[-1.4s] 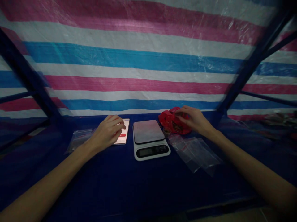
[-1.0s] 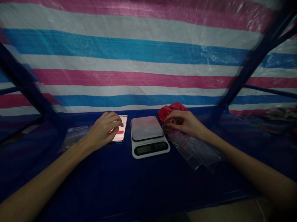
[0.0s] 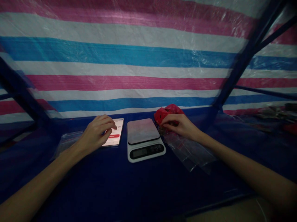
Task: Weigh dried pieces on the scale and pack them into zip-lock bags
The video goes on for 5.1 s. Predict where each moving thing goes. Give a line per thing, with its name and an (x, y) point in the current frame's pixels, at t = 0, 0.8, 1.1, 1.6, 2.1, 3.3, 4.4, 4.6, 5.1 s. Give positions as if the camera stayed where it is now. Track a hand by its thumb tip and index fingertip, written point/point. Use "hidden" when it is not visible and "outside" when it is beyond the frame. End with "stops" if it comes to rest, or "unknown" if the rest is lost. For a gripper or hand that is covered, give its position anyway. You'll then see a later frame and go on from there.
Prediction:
clear zip-lock bag: hidden hidden hidden hidden hidden hidden (126, 128) (109, 129) (110, 128)
left hand: (111, 127)/(115, 131) (111, 127)/(115, 132) (110, 127)/(114, 132) (109, 127)/(113, 130) (110, 127)/(114, 131) (109, 126)/(112, 130) (120, 133)/(121, 113) (119, 128)/(121, 115) (114, 127)/(115, 120)
right hand: (164, 126)/(162, 126) (169, 118)/(165, 117) (163, 131)/(159, 129) (161, 148)/(164, 153) (159, 142)/(162, 150) (158, 126)/(152, 116) (132, 124)/(132, 125) (119, 131)/(110, 133) (153, 115)/(149, 118)

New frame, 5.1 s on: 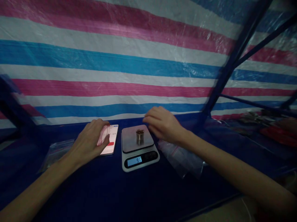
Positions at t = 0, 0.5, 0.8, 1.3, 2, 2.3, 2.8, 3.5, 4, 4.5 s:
clear zip-lock bag: (104, 136) (96, 133) (96, 134) (96, 133) (96, 133) (96, 133) (96, 132) (98, 132) (101, 133) (101, 136)
left hand: (109, 135)/(110, 127) (102, 132)/(104, 130) (101, 131)/(103, 130) (100, 130)/(103, 130) (101, 130)/(103, 130) (101, 131)/(103, 131) (100, 130)/(102, 129) (102, 131)/(104, 127) (105, 134)/(107, 127) (105, 134)/(107, 129)

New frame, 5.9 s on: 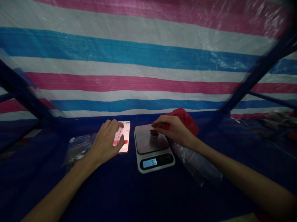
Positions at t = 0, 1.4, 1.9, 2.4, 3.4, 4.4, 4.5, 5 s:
small clear plastic cup: (154, 136) (154, 136) (154, 136) (154, 136) (154, 136) (138, 135) (135, 135) (127, 134)
right hand: (155, 128)/(152, 127) (181, 122)/(176, 123) (179, 125)/(174, 125) (178, 128)/(173, 129) (187, 121)/(179, 122) (131, 146)/(131, 132) (127, 146)/(129, 131) (121, 142)/(121, 132)

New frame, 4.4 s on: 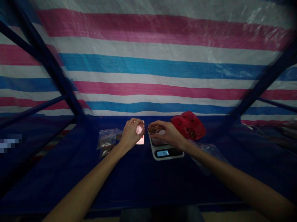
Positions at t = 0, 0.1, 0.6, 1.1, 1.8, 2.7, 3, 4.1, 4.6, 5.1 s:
small clear plastic cup: (154, 129) (151, 129) (145, 128) (137, 126) (143, 119) (178, 131) (179, 130) hidden hidden hidden
clear zip-lock bag: (140, 130) (140, 131) (139, 130) (136, 130) (139, 127) (142, 129) (146, 130) (167, 137) (169, 146) (169, 146)
left hand: (142, 129)/(143, 126) (142, 129)/(143, 126) (142, 131)/(142, 126) (143, 129)/(142, 125) (148, 127)/(143, 125) (144, 122)/(142, 127) (147, 119)/(144, 124) (166, 127)/(164, 132) (171, 132)/(168, 139) (173, 133)/(167, 138)
right hand: (149, 137)/(149, 127) (146, 137)/(147, 126) (141, 134)/(141, 127) (138, 127)/(133, 127) (140, 121)/(139, 116) (176, 131)/(180, 132) (177, 127)/(178, 128) (173, 128)/(171, 135) (170, 133)/(170, 141) (170, 133)/(172, 142)

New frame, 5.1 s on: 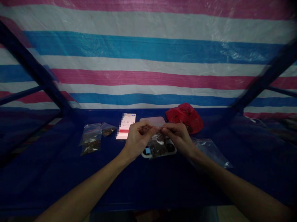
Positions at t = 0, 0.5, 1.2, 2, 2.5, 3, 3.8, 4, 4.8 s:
small clear plastic cup: hidden (174, 131) (174, 131) (172, 129) (168, 132) stops
clear zip-lock bag: (158, 143) (116, 120) (101, 145) stops
left hand: (161, 128)/(155, 134) (115, 101)/(114, 104) (105, 113)/(102, 107) (148, 158)/(142, 159) (142, 156)/(135, 162) (124, 133)/(116, 144) (109, 117)/(107, 129) (109, 117)/(107, 129) (111, 119)/(110, 132)
right hand: (159, 128)/(162, 138) (187, 109)/(176, 112) (188, 125)/(189, 125) (171, 132)/(170, 124) (165, 138)/(168, 134) (172, 123)/(165, 121) (167, 122)/(167, 123) (172, 120)/(168, 120) (175, 133)/(174, 134)

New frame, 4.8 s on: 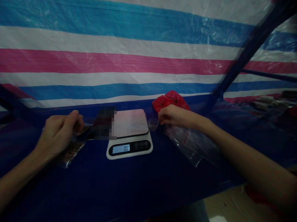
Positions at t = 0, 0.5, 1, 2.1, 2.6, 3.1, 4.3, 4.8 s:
left hand: (78, 113)/(80, 131) (78, 113)/(80, 133) (79, 114)/(79, 133) (80, 113)/(80, 133) (78, 112)/(80, 131) (77, 111)/(79, 132) (79, 112)/(80, 133) (71, 110)/(72, 130)
right hand: (162, 123)/(161, 124) (151, 121)/(147, 117) (175, 120)/(172, 124) (174, 109)/(172, 111) (165, 111)/(160, 110) (168, 109)/(161, 109) (150, 119)/(148, 119) (151, 117)/(147, 119)

